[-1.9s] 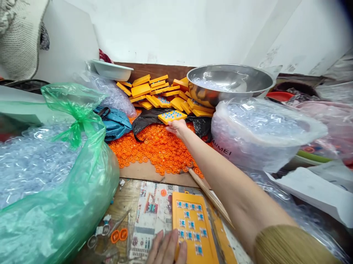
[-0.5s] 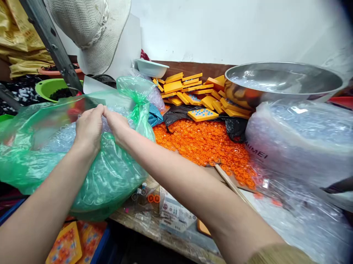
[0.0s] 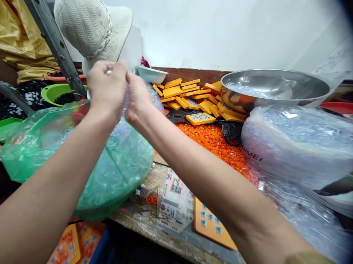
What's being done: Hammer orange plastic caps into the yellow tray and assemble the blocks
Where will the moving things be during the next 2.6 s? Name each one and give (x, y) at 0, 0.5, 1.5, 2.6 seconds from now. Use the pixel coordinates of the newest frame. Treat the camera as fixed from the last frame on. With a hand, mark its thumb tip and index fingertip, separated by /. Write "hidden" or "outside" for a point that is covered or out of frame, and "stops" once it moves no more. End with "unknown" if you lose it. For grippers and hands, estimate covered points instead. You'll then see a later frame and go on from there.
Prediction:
wooden-handled hammer: (234, 193) (234, 193) (240, 201) (252, 232)
handful of clear plastic pieces: (120, 88) (178, 154) (181, 178) (181, 178)
left hand: (117, 67)/(118, 74) (184, 146)/(181, 142) (159, 200)/(157, 187) (203, 196)/(212, 187)

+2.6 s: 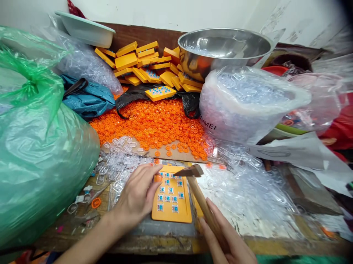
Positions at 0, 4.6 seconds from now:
left hand: (155, 183)/(163, 171) (172, 182)/(179, 164)
right hand: (203, 227)/(204, 203) (211, 230)/(205, 207)

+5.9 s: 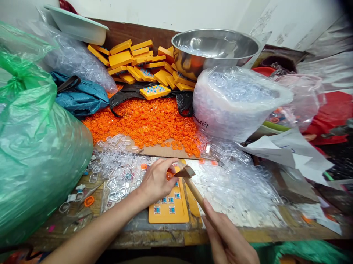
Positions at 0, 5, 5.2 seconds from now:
left hand: (175, 178)/(179, 162) (152, 192)/(160, 169) (148, 168)/(150, 158)

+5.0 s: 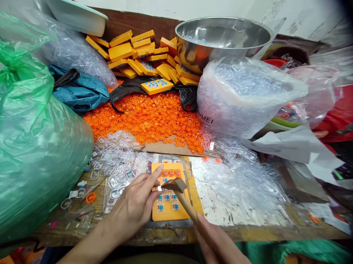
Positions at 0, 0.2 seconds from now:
left hand: (155, 190)/(163, 166) (150, 164)/(152, 155)

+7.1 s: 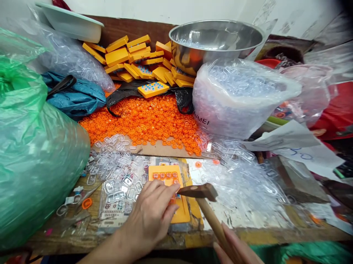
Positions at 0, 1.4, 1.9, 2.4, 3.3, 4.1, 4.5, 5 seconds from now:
yellow keypad tray: (170, 194) (170, 194) (170, 194) (170, 194) (168, 194) (170, 202) (171, 203) (174, 205)
left hand: (175, 201)/(181, 186) (168, 165)/(173, 157) (155, 215)/(157, 194) (156, 212)/(152, 186) (158, 230)/(160, 163) (148, 223)/(165, 172) (146, 223)/(166, 178) (173, 224)/(153, 166)

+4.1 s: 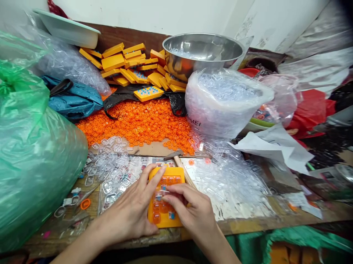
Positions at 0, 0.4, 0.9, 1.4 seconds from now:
left hand: (147, 219)/(162, 168) (144, 219)/(163, 173) (170, 215)/(151, 164) (169, 193)/(165, 179)
right hand: (169, 194)/(165, 191) (168, 192)/(180, 172) (170, 196)/(183, 172) (169, 192)/(184, 173)

